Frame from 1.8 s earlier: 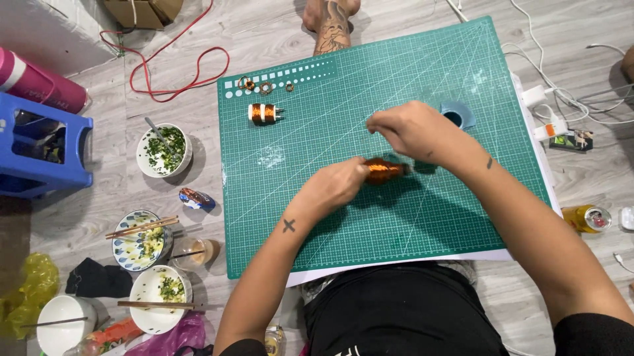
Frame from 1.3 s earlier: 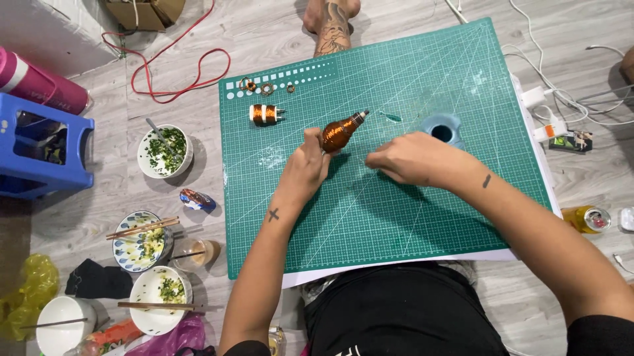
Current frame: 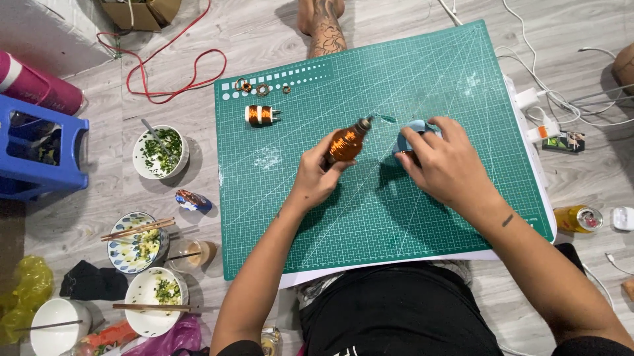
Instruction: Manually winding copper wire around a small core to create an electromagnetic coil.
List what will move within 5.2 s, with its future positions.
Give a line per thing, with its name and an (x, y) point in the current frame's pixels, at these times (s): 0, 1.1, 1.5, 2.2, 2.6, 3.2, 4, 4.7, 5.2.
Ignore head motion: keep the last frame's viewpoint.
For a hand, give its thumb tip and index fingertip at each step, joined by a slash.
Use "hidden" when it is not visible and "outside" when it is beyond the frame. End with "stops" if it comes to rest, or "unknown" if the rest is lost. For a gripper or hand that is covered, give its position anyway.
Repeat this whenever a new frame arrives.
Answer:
screwdriver-like core wound with copper wire: (345, 146) (3, 166) (288, 127) (364, 162) (355, 151) (358, 149) (351, 145) (345, 141) (374, 171)
blue spool of copper wire: (412, 141) (458, 119) stops
left hand: (351, 158)/(349, 130) (32, 170)/(20, 172) (301, 143)/(301, 124) (351, 173)/(350, 149) (341, 164)/(339, 151) (349, 158)/(341, 152) (343, 152)/(336, 145) (336, 154)/(329, 148) (362, 174)/(364, 150)
right hand: (399, 153)/(401, 129) (425, 129)/(439, 73) (366, 135)/(363, 83) (374, 137)/(369, 139) (385, 190)/(380, 192) (389, 172)/(384, 173) (388, 187)/(377, 184) (381, 175)/(371, 172) (380, 135)/(365, 135)

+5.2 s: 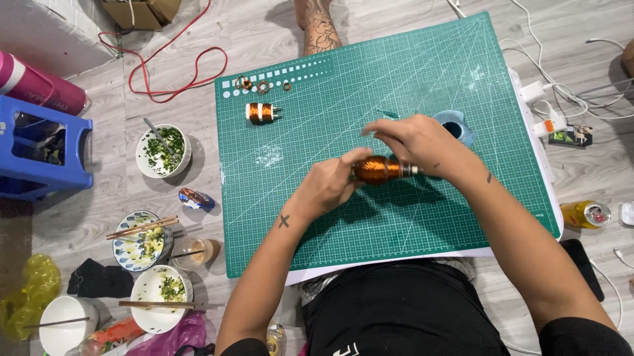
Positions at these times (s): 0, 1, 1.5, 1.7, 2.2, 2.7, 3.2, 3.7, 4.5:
screwdriver-like core wound with copper wire: (374, 170) (363, 144) (363, 133) (367, 129) (371, 128) (374, 125) (370, 122) (367, 122) (364, 120)
left hand: (363, 173)/(365, 149) (343, 159)/(350, 133) (352, 145)/(372, 119) (354, 141)/(376, 115) (370, 144)/(356, 93) (371, 138)/(373, 107) (361, 126)/(375, 109) (374, 130)/(377, 121) (372, 126)/(370, 128)
right hand: (380, 133)/(365, 134) (368, 149)/(368, 138) (378, 159)/(379, 143) (377, 161)/(383, 145) (372, 145)/(371, 108) (375, 141)/(378, 112) (379, 135)/(381, 113) (383, 132)/(386, 115) (388, 129)/(388, 126)

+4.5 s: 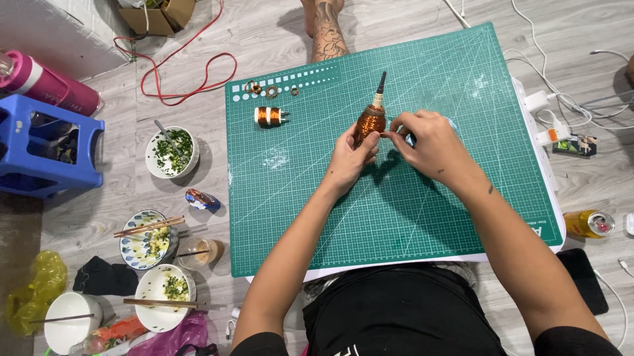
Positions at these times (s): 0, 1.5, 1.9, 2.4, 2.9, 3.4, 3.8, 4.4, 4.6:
screwdriver-like core wound with copper wire: (371, 125) (345, 120) (216, 110) (229, 124) (245, 140) (266, 160) (214, 167) (274, 166) (338, 165)
blue spool of copper wire: (441, 129) (418, 141) (460, 141) (468, 133) (457, 98) (464, 96) stops
left hand: (379, 131)/(376, 133) (361, 122)/(353, 126) (229, 109)/(226, 106) outside outside (284, 174)/(284, 149) (233, 175)/(232, 157) (292, 180)/(290, 157) (353, 178)/(351, 149)
right hand: (394, 134)/(394, 132) (399, 159)/(400, 116) (426, 155)/(439, 92) (449, 142)/(450, 92) (452, 113)/(441, 68) (372, 173)/(363, 119) (445, 176)/(456, 133) (542, 244)/(534, 230) (444, 224)/(431, 186)

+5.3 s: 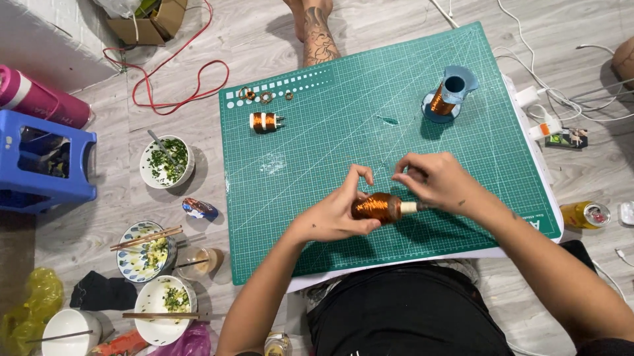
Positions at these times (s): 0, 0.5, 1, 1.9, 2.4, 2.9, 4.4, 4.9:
screwdriver-like core wound with copper wire: (375, 208) (374, 180) (385, 220) (365, 182) (374, 198) (368, 190) (353, 169) (361, 181)
left hand: (378, 223)/(370, 186) (377, 192)/(362, 169) (365, 216)/(374, 196) (365, 183)/(352, 166) (379, 198)/(367, 184) (366, 191)/(359, 173) (350, 163)/(343, 152) (363, 181)/(354, 169)
right hand: (400, 178)/(400, 176) (392, 208)/(394, 206) (399, 171)/(402, 170) (397, 195)/(388, 190) (400, 184)/(398, 182) (386, 198)/(397, 204) (383, 207)/(380, 205) (376, 186)/(374, 185)

